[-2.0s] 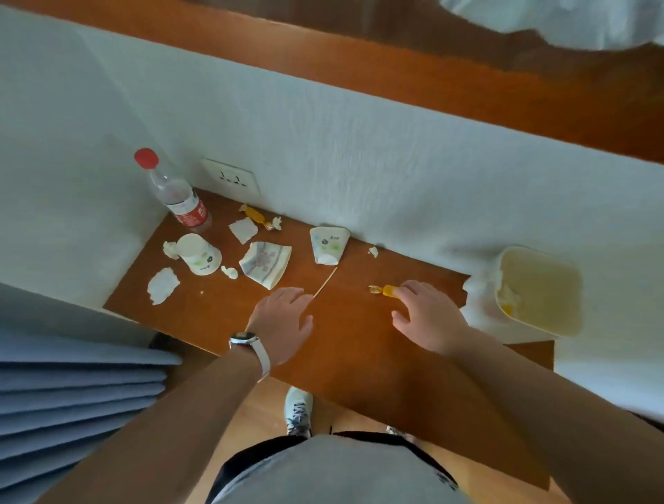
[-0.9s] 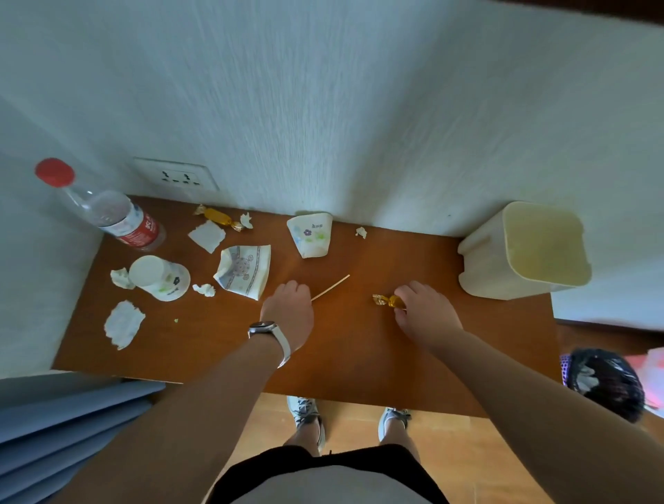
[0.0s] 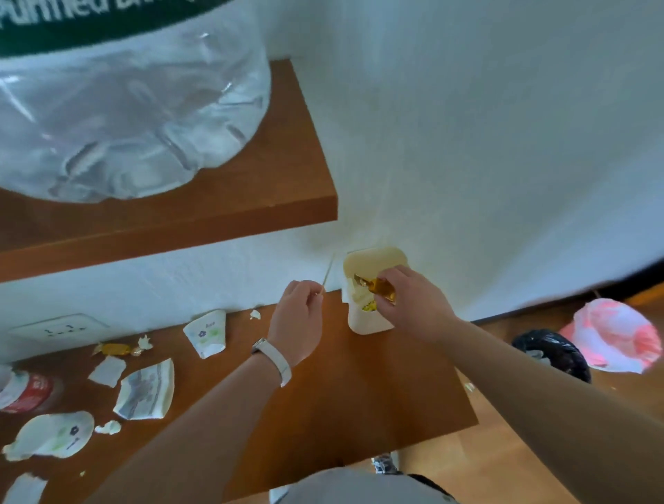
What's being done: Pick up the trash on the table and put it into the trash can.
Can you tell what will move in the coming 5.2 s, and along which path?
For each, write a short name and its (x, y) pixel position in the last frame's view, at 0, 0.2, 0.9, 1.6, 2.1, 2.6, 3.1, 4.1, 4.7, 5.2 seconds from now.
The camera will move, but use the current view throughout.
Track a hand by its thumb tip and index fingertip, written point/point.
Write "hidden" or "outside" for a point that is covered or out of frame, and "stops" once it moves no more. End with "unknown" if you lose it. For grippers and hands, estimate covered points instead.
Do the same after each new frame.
thin wooden stick: (327, 273) (352, 257) hidden hidden hidden hidden hidden hidden hidden hidden
yellow candy wrapper: (378, 286) (404, 275) (396, 290) hidden hidden hidden hidden hidden hidden hidden
crushed paper cup with green print: (206, 334) (206, 334) (206, 334) (206, 334) (206, 334) (206, 334) (222, 329) (334, 264) (374, 284) (374, 284)
left hand: (314, 293)/(323, 291) (352, 270)/(354, 269) (374, 289)/(374, 286) (303, 330)/(296, 314) (218, 361)/(211, 344) (204, 336)/(185, 329) (214, 342)/(198, 336) (333, 272)/(317, 257) (373, 260)/(360, 244) (336, 296)/(321, 276)
right hand: (377, 294)/(377, 281) (399, 282)/(400, 269) (390, 289)/(381, 279) (333, 313)/(327, 297) (272, 337)/(270, 320) (251, 324)/(248, 310) (257, 334)/(256, 330) (366, 284)/(363, 281) (407, 269)/(403, 265) (376, 276)/(365, 262)

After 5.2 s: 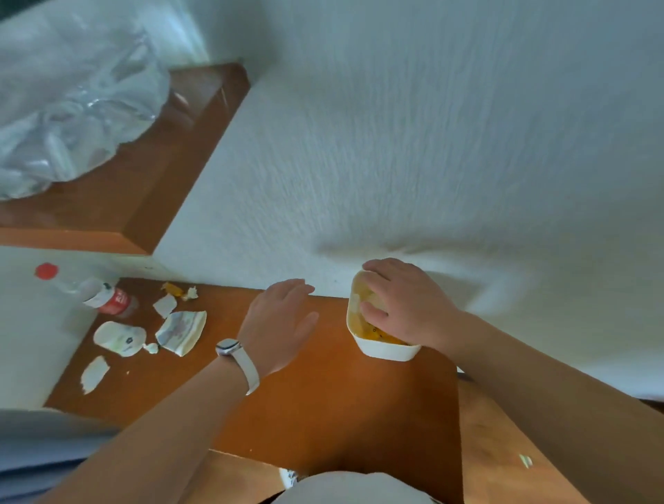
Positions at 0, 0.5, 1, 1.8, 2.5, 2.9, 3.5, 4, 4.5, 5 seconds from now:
flat torn white tissue: (94, 373) (94, 373) (94, 373) (94, 373) (94, 373) (94, 373) (101, 372) (95, 364) (109, 356) (133, 379)
small twisted tissue wad: (151, 348) (151, 348) (151, 348) (151, 348) (151, 348) (151, 348) hidden hidden (150, 380) (185, 424)
left hand: (314, 310)/(311, 285) (203, 372)/(198, 336) (8, 496)/(13, 450) outside (35, 405)/(41, 385) (72, 384)/(74, 368) (91, 379)/(100, 367) (85, 365)/(93, 363) (97, 356)/(111, 347) (120, 380)/(132, 376)
right hand: (362, 303)/(364, 284) (245, 353)/(249, 323) (62, 465)/(80, 417) outside/(20, 444) (79, 385)/(91, 363) (129, 367)/(124, 351) (140, 364)/(139, 358) (126, 358)/(135, 349) (129, 383)/(139, 374) (159, 425)/(173, 408)

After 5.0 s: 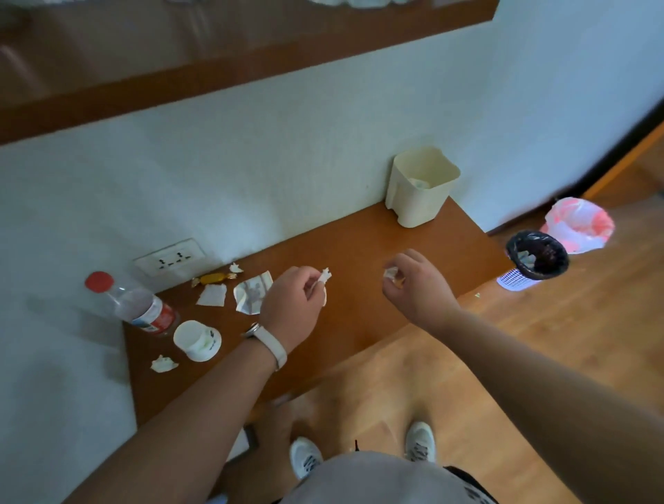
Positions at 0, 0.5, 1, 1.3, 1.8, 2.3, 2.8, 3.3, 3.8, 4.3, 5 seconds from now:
flat torn white tissue: (324, 279) (477, 245) (493, 226) (469, 207) (437, 162) (430, 168) hidden hidden hidden hidden hidden
small twisted tissue wad: (391, 274) (534, 247) (553, 230) (529, 208) (481, 170) (448, 168) hidden hidden hidden hidden hidden
left hand: (321, 279)/(321, 278) (479, 244)/(476, 243) (499, 225)/(494, 221) (477, 196)/(467, 196) (439, 157)/(435, 156) (430, 162)/(426, 159) (419, 170)/(409, 164) (402, 230)/(374, 222) (385, 297)/(351, 285) (309, 448)/(271, 429) (236, 426)/(207, 414)
right hand: (384, 276)/(380, 265) (539, 249)/(533, 237) (560, 230)/(554, 221) (533, 206)/(527, 198) (481, 166)/(475, 162) (452, 164)/(444, 160) (441, 153)/(431, 151) (416, 202)/(388, 198) (410, 257)/(377, 245) (345, 382)/(310, 355) (278, 363)/(255, 336)

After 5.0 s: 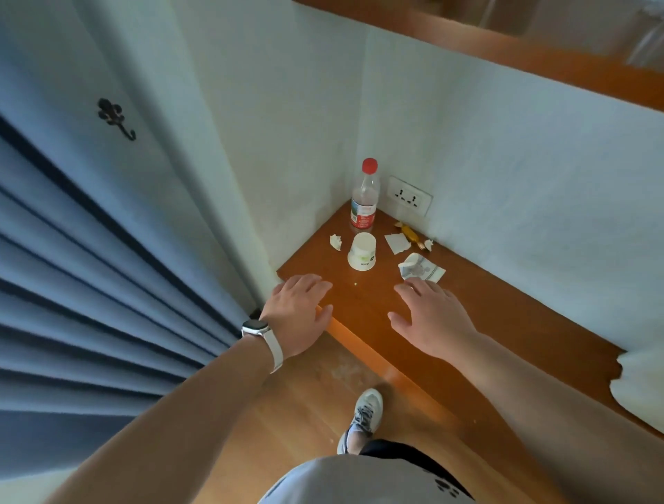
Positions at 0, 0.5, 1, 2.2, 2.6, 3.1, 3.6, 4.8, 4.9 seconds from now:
intact white paper cup: (362, 251) (362, 251) (363, 253) (414, 254) (465, 284) (617, 395) outside outside outside
flattened paper cup with gray print: (421, 270) (421, 270) (417, 272) (460, 295) (517, 337) outside outside outside outside
left hand: (333, 301)/(330, 279) (359, 256)/(351, 236) (375, 257)/(362, 228) (417, 257)/(420, 229) (468, 292)/(478, 258) (650, 437)/outside outside outside outside
right hand: (387, 309)/(394, 282) (421, 265)/(428, 256) (420, 274)/(435, 258) (472, 291)/(477, 294) (536, 340)/(543, 339) outside outside outside outside

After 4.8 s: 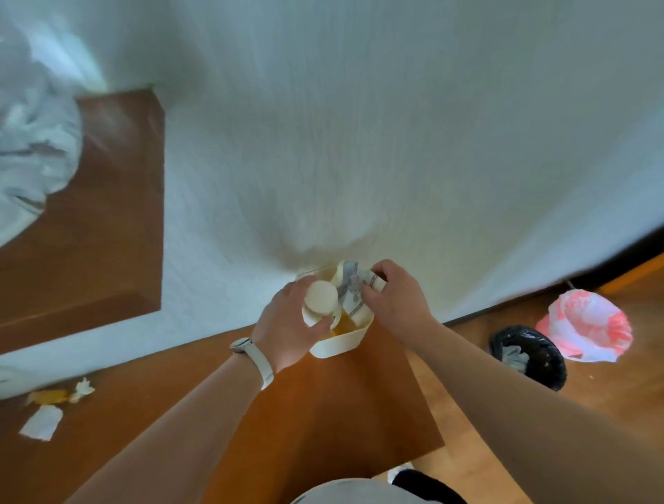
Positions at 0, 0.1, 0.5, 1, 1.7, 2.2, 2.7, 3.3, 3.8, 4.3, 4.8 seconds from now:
intact white paper cup: (322, 302) (325, 300) (336, 306) (324, 320) stops
flattened paper cup with gray print: (355, 290) (352, 288) (349, 290) (346, 303) stops
square white tissue piece: (41, 422) (41, 422) (41, 422) (41, 422) (41, 422) (41, 422) (41, 422) (41, 422) (41, 422) (41, 422) (54, 437)
left hand: (336, 317)/(319, 275) (340, 314)/(323, 275) (349, 322)/(333, 286) (336, 315)/(322, 285) (271, 425)/(242, 391) outside outside outside outside outside outside
right hand: (363, 282)/(369, 278) (357, 278)/(363, 274) (357, 292)/(358, 287) (361, 294)/(357, 286) (310, 384)/(286, 357) outside/(151, 471) outside outside outside (6, 456)/outside (40, 441)/(38, 433)

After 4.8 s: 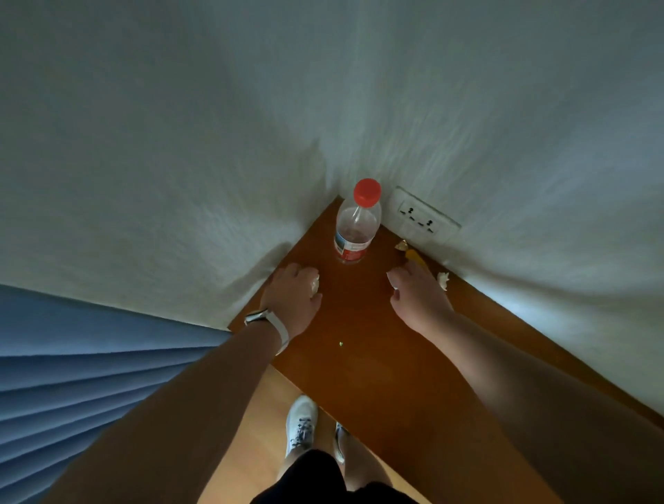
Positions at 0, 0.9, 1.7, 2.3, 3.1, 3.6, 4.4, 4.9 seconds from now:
crumpled white tissue wad: (314, 284) (335, 317) (584, 470) outside outside hidden hidden hidden
square white tissue piece: (395, 292) (435, 333) outside outside outside hidden hidden hidden
left hand: (321, 289)/(315, 267) (346, 321)/(346, 309) (607, 492)/(611, 482) outside outside outside outside outside
right hand: (397, 291)/(393, 280) (438, 332)/(433, 332) outside outside outside outside outside outside

